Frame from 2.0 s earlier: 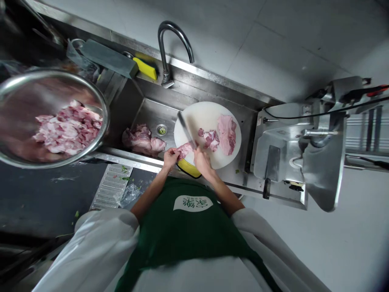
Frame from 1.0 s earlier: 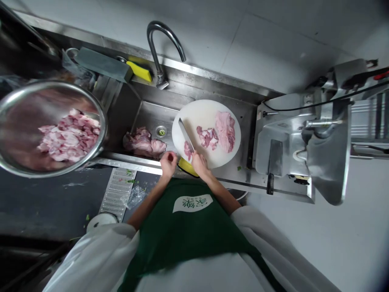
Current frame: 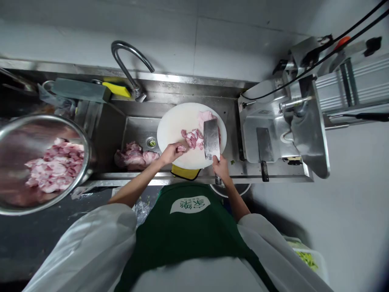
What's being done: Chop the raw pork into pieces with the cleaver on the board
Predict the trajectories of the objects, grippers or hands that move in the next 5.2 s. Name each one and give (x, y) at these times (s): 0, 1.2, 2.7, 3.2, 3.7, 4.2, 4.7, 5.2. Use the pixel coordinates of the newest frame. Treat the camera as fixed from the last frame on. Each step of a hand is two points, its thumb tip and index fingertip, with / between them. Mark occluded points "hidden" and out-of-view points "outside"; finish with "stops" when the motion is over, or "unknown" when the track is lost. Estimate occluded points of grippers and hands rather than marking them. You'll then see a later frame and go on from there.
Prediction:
steel cleaver: (211, 140) (204, 148) (229, 145) (227, 157) (181, 159) (201, 152) (201, 155) (203, 157)
thin pork strip: hidden hidden hidden (187, 126) (177, 112) (175, 137) (179, 127) (177, 133)
right hand: (213, 156)/(212, 159) (214, 162)/(215, 165) (230, 161)/(228, 163) (228, 174)/(226, 177) (194, 170)/(193, 172) (209, 166)/(210, 168) (209, 171)/(210, 172) (210, 172)/(210, 174)

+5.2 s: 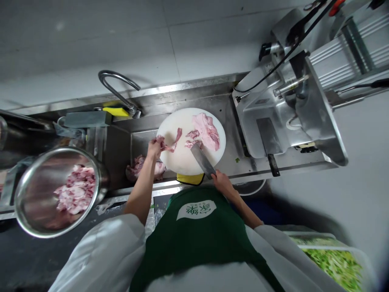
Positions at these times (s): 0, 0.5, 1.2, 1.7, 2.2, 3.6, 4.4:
thin pork strip: (173, 142) (175, 138) (174, 140) (175, 137) (176, 135) (171, 136) (168, 135)
left hand: (165, 134)/(166, 138) (173, 146)/(173, 141) (167, 141)/(165, 143) unknown

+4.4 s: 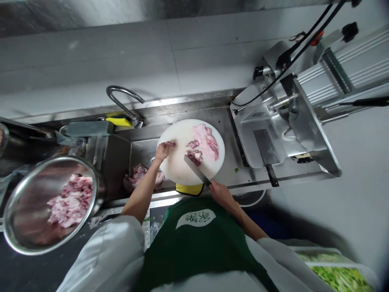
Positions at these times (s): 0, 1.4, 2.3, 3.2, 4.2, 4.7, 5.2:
steel cleaver: (197, 170) (180, 157) (174, 156) (184, 167) (230, 165) (213, 161) (207, 159)
thin pork strip: (170, 145) (183, 161) (182, 161) (178, 162) (178, 162) hidden hidden
bunch of chopped pork: (194, 152) (194, 152) (194, 152) (194, 152) (192, 154) (181, 162) (181, 156)
left hand: (170, 143)/(173, 146) (179, 163)/(181, 163) (177, 165)/(179, 164) (143, 203)/(145, 201) (204, 156)/(203, 148) (186, 165)/(185, 158) (182, 154)/(179, 148)
right hand: (212, 186)/(210, 185) (195, 171)/(196, 166) (190, 172)/(192, 168) (201, 186)/(205, 185) (234, 189)/(235, 196) (224, 185)/(225, 186) (216, 177)/(219, 182)

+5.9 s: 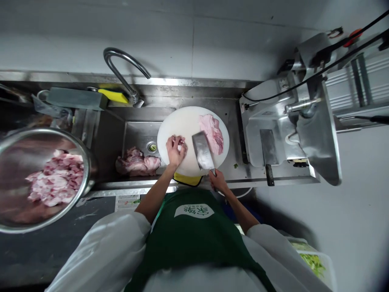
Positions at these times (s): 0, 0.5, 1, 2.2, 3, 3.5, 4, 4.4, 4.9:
steel cleaver: (203, 151) (162, 154) (84, 158) (247, 161) (222, 153) (222, 153) (226, 151) (218, 141) (211, 142)
large fatty pork slab: (212, 133) (212, 133) (212, 133) (197, 127) (190, 146) (191, 150) (202, 142) (191, 149) (188, 151)
bunch of chopped pork: (179, 146) (151, 147) (29, 184) hidden hidden hidden hidden hidden hidden
left hand: (184, 145)/(181, 137) (156, 143)/(154, 138) (20, 169)/(23, 170) (194, 130)/(192, 129) (191, 148)/(192, 141) (189, 142)/(182, 142) (200, 132)/(197, 134) (182, 159)/(177, 158) (175, 163)/(174, 165)
right hand: (207, 171)/(210, 175) (169, 172)/(171, 176) (112, 177)/(119, 179) (242, 184)/(241, 189) (224, 174)/(224, 175) (224, 175)/(223, 176) (227, 172)/(226, 175) (219, 169)/(219, 170) (217, 164)/(218, 164)

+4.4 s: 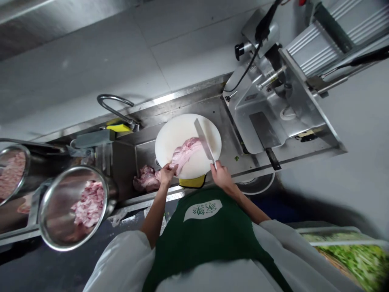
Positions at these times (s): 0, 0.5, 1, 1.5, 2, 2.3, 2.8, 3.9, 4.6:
steel cleaver: (204, 140) (198, 142) (176, 123) (183, 148) (181, 145) (193, 153) (198, 156) (183, 159) (189, 151)
large fatty pork slab: (185, 153) (183, 157) (183, 156) (184, 153) (184, 153) (177, 156) (175, 164) hidden (176, 161)
left hand: (178, 164)/(175, 165) (173, 170)/(173, 172) (172, 170)/(173, 173) (173, 163)/(174, 161) (184, 156)/(185, 152) (181, 155)/(177, 149) (175, 156)/(173, 158) unknown
right hand: (211, 165)/(213, 166) (208, 161)/(211, 161) (193, 158)/(198, 155) (193, 164)/(197, 163) (194, 162)/(197, 162) (204, 170)/(207, 170) (211, 173)/(214, 175) (196, 174)/(200, 173) (202, 170)/(206, 170)

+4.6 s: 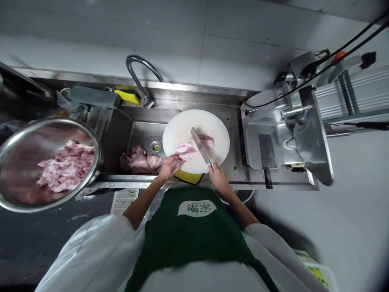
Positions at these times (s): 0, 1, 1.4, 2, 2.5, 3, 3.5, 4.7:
steel cleaver: (201, 146) (200, 143) (208, 111) (202, 139) (183, 146) (201, 140) (187, 146) (191, 119)
left hand: (180, 165)/(182, 163) (185, 157)/(186, 155) (182, 159)/(183, 155) (176, 163)/(176, 162) (162, 167)/(163, 166) (178, 161)/(179, 159) (161, 170)/(163, 169) (151, 180)/(153, 178)
right hand: (209, 168)/(211, 169) (208, 159)/(208, 162) (207, 153)/(209, 153) (210, 161)/(212, 163) (192, 167)/(193, 167) (206, 158)/(207, 161) (195, 166)/(197, 167) (195, 159)/(199, 159)

